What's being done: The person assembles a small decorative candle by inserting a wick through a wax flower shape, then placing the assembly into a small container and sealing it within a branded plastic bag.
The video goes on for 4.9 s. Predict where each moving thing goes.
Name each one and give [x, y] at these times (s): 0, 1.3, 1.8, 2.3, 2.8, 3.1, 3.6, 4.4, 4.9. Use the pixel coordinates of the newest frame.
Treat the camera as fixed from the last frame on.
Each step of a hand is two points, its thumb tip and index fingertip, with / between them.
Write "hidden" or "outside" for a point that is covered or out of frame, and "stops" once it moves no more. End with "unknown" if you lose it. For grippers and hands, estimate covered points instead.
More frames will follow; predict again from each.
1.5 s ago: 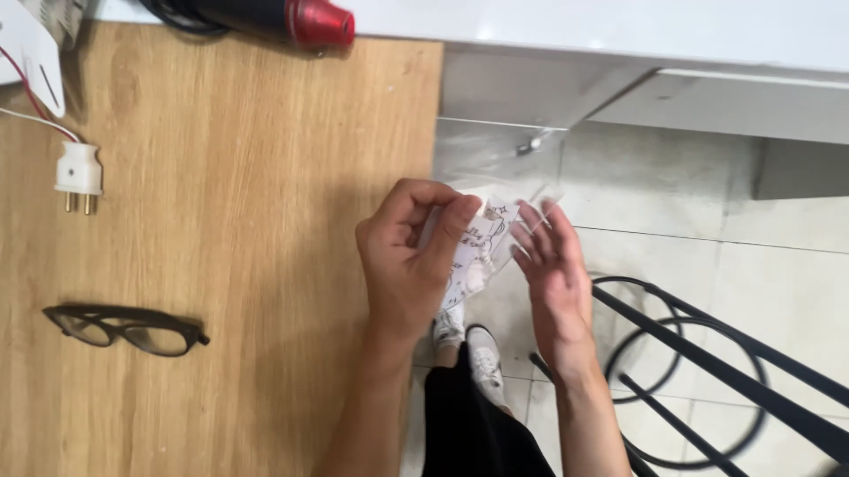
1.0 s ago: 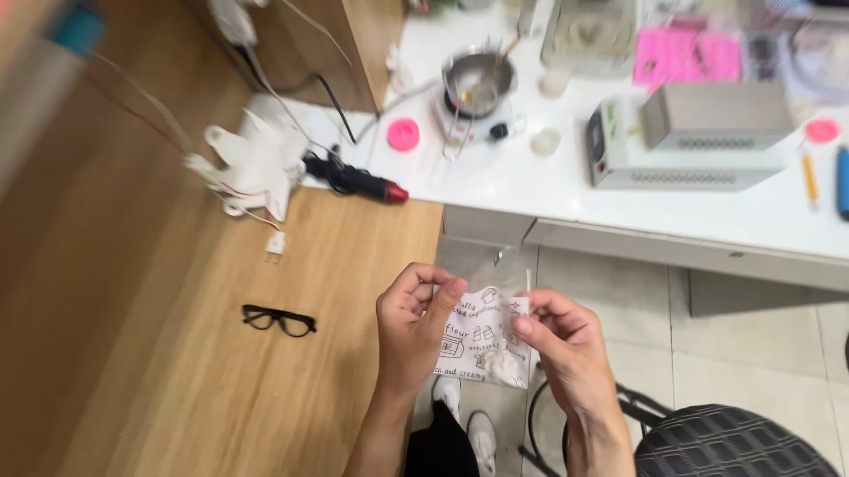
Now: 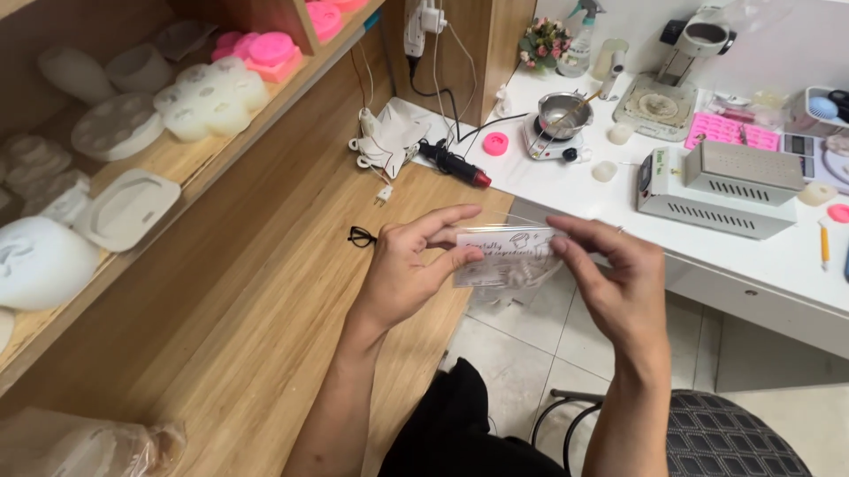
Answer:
small printed plastic bag with white wax flower: [505, 256] [500, 263] [488, 266] [504, 230] [481, 244] [473, 244] [483, 262] [494, 273] [491, 253]
left hand: [473, 247]/[475, 212] [477, 241]/[468, 214] [481, 235]/[469, 205] [483, 260]/[483, 214] [495, 263]/[497, 236] [485, 257]/[483, 233] [490, 259]/[478, 228] [495, 265]/[496, 244] [474, 250]/[477, 235]
right hand: [556, 241]/[555, 218] [536, 240]/[536, 239] [535, 241]/[538, 211] [553, 225]/[554, 198] [540, 235]/[514, 246] [504, 272]/[495, 264] [510, 262]/[503, 243] [514, 245]/[509, 229] [515, 248]/[532, 204]

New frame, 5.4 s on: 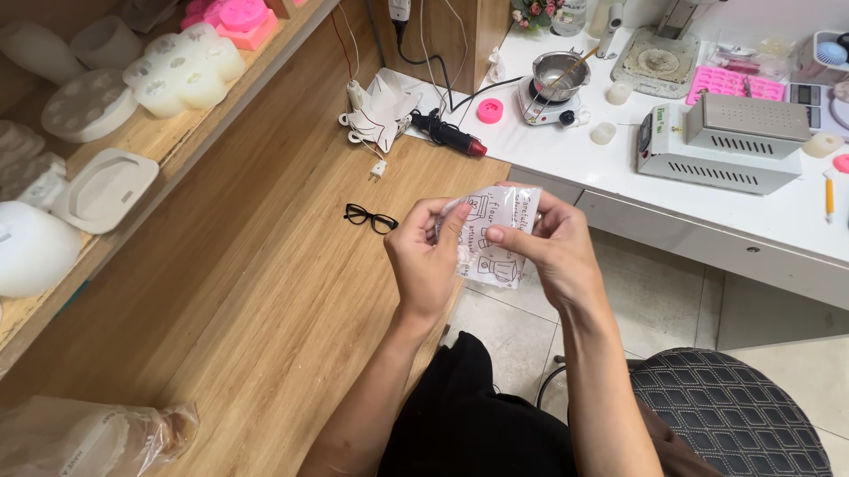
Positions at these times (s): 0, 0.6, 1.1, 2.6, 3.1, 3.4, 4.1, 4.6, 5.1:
small printed plastic bag with white wax flower: [494, 235] [494, 233] [499, 217] [504, 217] [497, 222] [498, 229] [435, 236] [364, 251] [264, 387]
left hand: [465, 207]/[462, 207] [463, 204]/[461, 203] [465, 211]/[471, 199] [467, 220]/[470, 192] [483, 231]/[479, 212] [484, 230]/[477, 229] [431, 224]/[431, 216] [347, 281]/[357, 253] [255, 433]/[246, 424]
right hand: [491, 232]/[497, 193] [501, 222]/[497, 202] [520, 213]/[519, 207] [536, 208]/[580, 147] [499, 222]/[494, 217] [502, 224]/[499, 191] [443, 270]/[435, 205] [381, 261]/[375, 246] [289, 357]/[281, 351]

